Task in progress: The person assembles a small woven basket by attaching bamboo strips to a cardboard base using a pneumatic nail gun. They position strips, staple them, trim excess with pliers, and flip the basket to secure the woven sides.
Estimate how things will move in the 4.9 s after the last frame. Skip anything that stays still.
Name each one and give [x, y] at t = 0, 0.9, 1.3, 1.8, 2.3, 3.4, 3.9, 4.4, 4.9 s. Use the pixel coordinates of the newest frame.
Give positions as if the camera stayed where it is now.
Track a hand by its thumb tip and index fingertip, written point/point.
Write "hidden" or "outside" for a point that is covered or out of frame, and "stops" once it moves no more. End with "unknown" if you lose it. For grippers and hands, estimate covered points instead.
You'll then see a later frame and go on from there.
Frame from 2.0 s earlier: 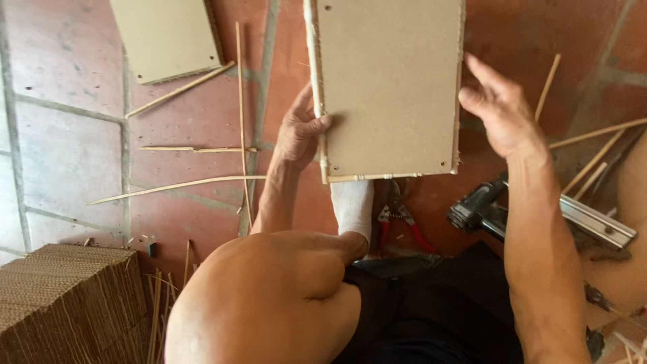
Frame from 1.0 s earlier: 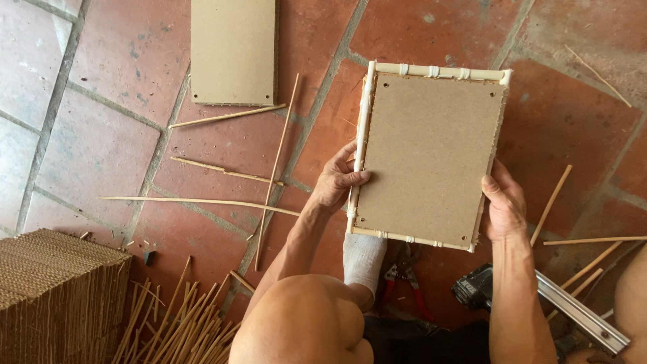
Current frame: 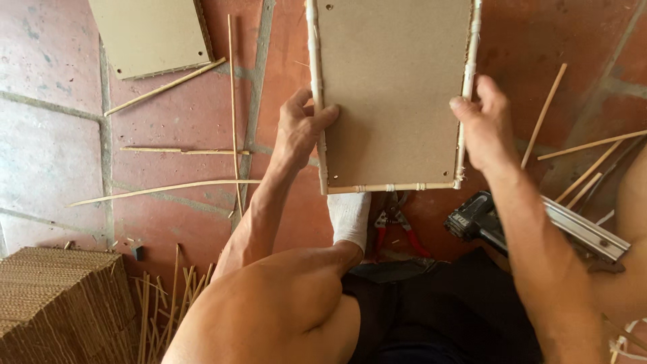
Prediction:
left hand: [334, 108]/[328, 91] [330, 112]/[325, 99] [330, 104]/[324, 96] [330, 104]/[324, 96] [420, 108]/[404, 46] [421, 107]/[406, 57] [422, 106]/[408, 57] [427, 101]/[400, 50] [430, 97]/[406, 44]
right hand: [450, 100]/[455, 90] [432, 191]/[475, 109] [433, 169]/[456, 137] [430, 166]/[438, 142] [432, 166]/[435, 145] [445, 19]/[464, 10] [444, 24]/[467, 27] [360, 18]/[376, 4] [326, 2]/outside

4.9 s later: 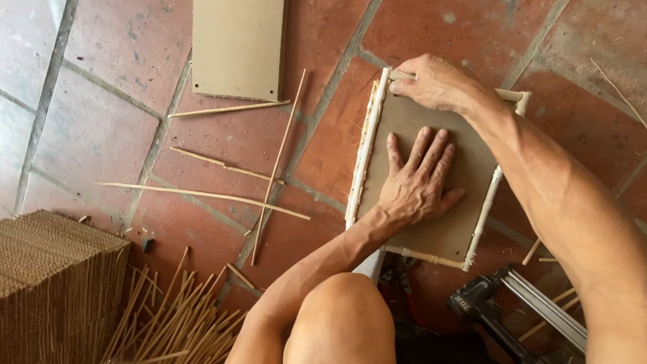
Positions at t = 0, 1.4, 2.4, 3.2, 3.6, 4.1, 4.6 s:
bamboo-framed basket with cardboard base: [433, 170] [424, 168] [436, 170] [424, 171] [421, 170] [426, 168] [414, 164]
short bamboo strip: [533, 250] [533, 250] [533, 250] [533, 250] [533, 250] [533, 250] [565, 237]
left hand: [460, 193]/[449, 144] [423, 164]/[429, 154] [430, 175]/[438, 148] [430, 167]/[442, 143] [445, 179]/[457, 155] [450, 183]/[466, 159] [465, 159]/[454, 142]
right hand: [390, 90]/[394, 76] [467, 179]/[453, 192] [381, 73]/[385, 102] [543, 159]/[507, 176] [442, 199]/[429, 211] [382, 238]/[384, 248] [552, 237]/[553, 235]

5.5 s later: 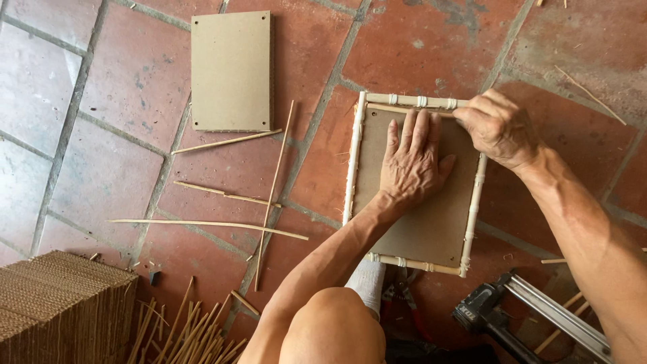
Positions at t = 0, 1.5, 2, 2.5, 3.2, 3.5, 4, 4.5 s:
black pneumatic nail gun: [495, 307] [495, 307] [553, 298] [508, 174] [493, 174] [488, 169] [475, 172] [454, 168]
left hand: [452, 158]/[433, 112] [454, 157]/[433, 113] [456, 155]/[436, 113] [451, 156]/[434, 115] [441, 153]/[432, 120] [432, 152]/[434, 132] [416, 145]/[413, 133] [409, 144]/[406, 134]
right hand: [460, 111]/[458, 114] [495, 271]/[509, 251] [535, 318]/[564, 294] [493, 184]/[517, 172] [482, 183]/[501, 173] [477, 183]/[500, 176] [465, 182]/[487, 171] [475, 175]/[471, 168]

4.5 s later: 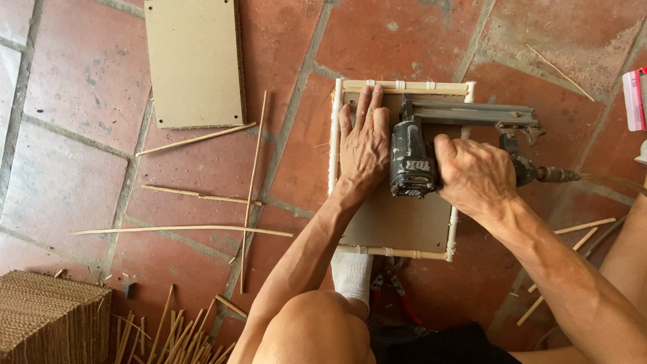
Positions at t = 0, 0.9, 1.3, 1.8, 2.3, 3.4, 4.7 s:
bamboo-framed basket with cardboard base: [398, 170] [398, 168] [399, 168] [398, 169] [397, 168] [395, 169] [368, 166]
black pneumatic nail gun: [433, 151] [405, 146] [391, 144] [386, 146] [383, 144] [475, 278] [469, 279]
short bamboo strip: [404, 91] [404, 91] [405, 89] [404, 90] [404, 89] [404, 92] [359, 244]
left hand: [387, 128]/[384, 119] [360, 120]/[352, 87] [350, 118]/[351, 111] [351, 119]/[350, 111] [355, 124]/[351, 99] [368, 272]/[360, 268] [384, 95]/[379, 86]
right hand: [453, 156]/[449, 149] [433, 148]/[425, 145] [413, 141]/[410, 135] [401, 145]/[403, 130] [397, 142]/[403, 138] [460, 293]/[477, 280] [363, 261]/[358, 260]

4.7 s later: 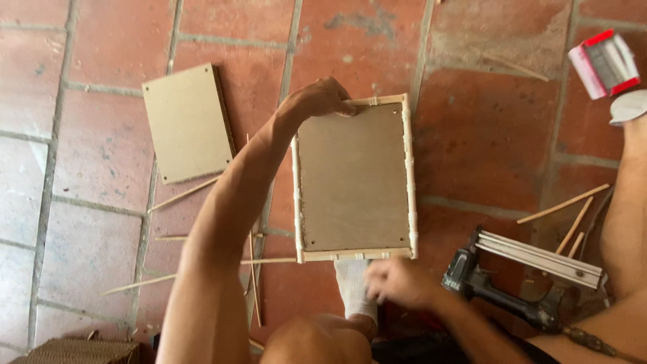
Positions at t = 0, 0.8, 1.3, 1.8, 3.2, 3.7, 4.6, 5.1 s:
short bamboo strip: [563, 204] [563, 204] [563, 204] [563, 204] [563, 204] [563, 204] [346, 110] [329, 112]
left hand: [354, 113]/[349, 107] [322, 125]/[324, 118] [309, 135]/[315, 113] [315, 152]/[297, 135] [331, 155]/[321, 125] [349, 166]/[345, 138] [353, 141]/[340, 119] [354, 143]/[343, 119]
right hand: [362, 269]/[359, 269] [362, 127]/[364, 115] [362, 131]/[362, 116] [320, 132]/[324, 116] [315, 129]/[320, 116] [486, 81]/[482, 79] [399, 113]/[402, 112] [372, 109]/[375, 106]

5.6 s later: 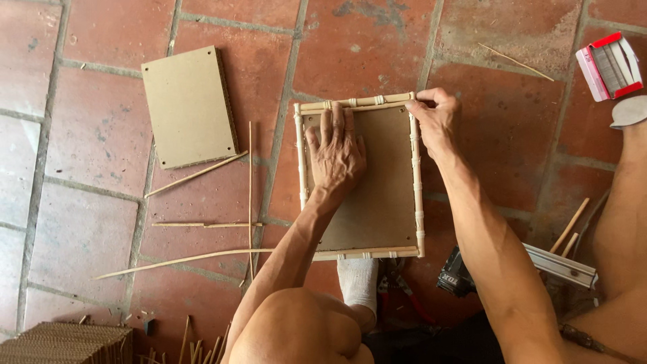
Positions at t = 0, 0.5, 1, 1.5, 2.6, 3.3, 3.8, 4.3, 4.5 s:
black pneumatic nail gun: [467, 271] [467, 271] [494, 258] [425, 153] [399, 153] [389, 147] [355, 147] [346, 147] [347, 149]
short bamboo strip: [358, 108] [353, 109] [350, 111] [349, 106] [340, 105] [334, 107] [324, 105] [315, 105] [318, 107]
left hand: [358, 138]/[345, 107] [365, 135]/[352, 102] [367, 133]/[353, 101] [367, 133]/[354, 101] [348, 135]/[344, 99] [340, 127]/[329, 92] [319, 130]/[308, 102] stops
right hand: [405, 98]/[412, 92] [434, 147]/[441, 135] [495, 280]/[510, 253] [431, 167]/[445, 149] [425, 164]/[419, 150] [417, 146]/[415, 146] [389, 149]/[379, 140] [373, 140]/[373, 143] [371, 146]/[374, 144]

